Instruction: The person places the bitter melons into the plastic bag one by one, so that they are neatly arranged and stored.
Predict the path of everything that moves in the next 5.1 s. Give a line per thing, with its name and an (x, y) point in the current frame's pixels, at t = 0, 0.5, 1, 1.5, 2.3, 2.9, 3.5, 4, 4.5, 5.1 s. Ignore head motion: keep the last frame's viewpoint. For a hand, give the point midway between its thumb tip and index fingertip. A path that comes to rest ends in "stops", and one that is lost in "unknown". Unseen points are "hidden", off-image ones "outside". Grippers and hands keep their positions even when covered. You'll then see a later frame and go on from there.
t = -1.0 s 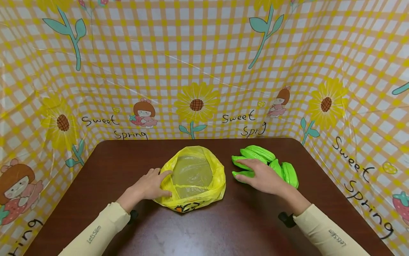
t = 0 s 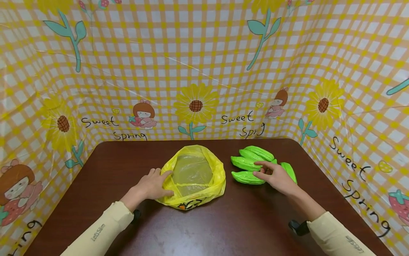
green bitter melon: (248, 178) (248, 178) (248, 177) (247, 176) (248, 177) (246, 177) (244, 178) (242, 174) (237, 170) (227, 164)
right hand: (263, 168) (265, 172) (266, 173) (266, 175) (266, 176) (265, 178) (263, 177) (263, 173) (257, 169) (247, 162)

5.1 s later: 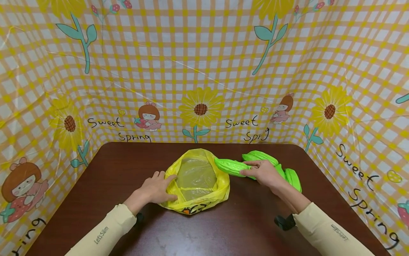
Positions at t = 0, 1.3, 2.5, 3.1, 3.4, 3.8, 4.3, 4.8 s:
green bitter melon: (232, 168) (209, 157) (200, 161) stops
right hand: (251, 167) (227, 156) (218, 157) stops

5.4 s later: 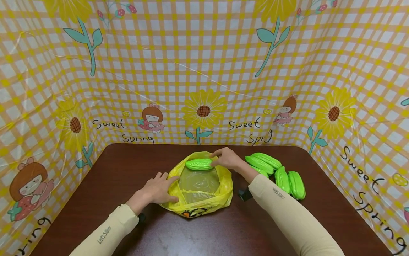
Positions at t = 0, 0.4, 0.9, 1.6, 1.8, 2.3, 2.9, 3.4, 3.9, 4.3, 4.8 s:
right hand: (221, 160) (228, 160) (237, 162) (252, 165) (255, 166) (263, 169) (268, 171) (268, 172) (269, 173) (269, 175) (269, 177)

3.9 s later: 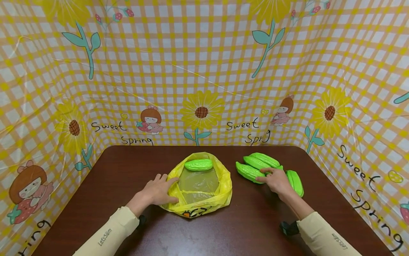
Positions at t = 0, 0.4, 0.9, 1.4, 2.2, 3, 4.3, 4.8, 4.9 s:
green bitter melon: (251, 173) (250, 172) (250, 173) (249, 174) (244, 170) (235, 165) (213, 163) (207, 166) (206, 167)
right hand: (267, 173) (267, 174) (267, 176) (266, 176) (262, 172) (254, 165) (233, 162) (227, 162) (226, 164)

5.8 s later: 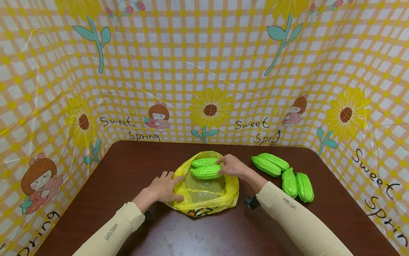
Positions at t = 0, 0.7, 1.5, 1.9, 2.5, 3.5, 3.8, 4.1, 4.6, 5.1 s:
right hand: (227, 168) (227, 169) (227, 169) (227, 168) (234, 166) (258, 169) (266, 171) (274, 172) (288, 177) (296, 180)

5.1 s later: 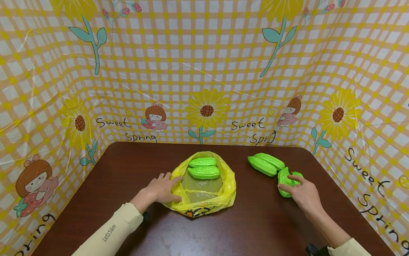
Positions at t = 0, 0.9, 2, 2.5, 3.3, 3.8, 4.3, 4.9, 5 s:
right hand: (292, 179) (296, 183) (297, 184) (301, 184) (301, 186) (302, 188) (299, 188) (301, 187) (302, 186)

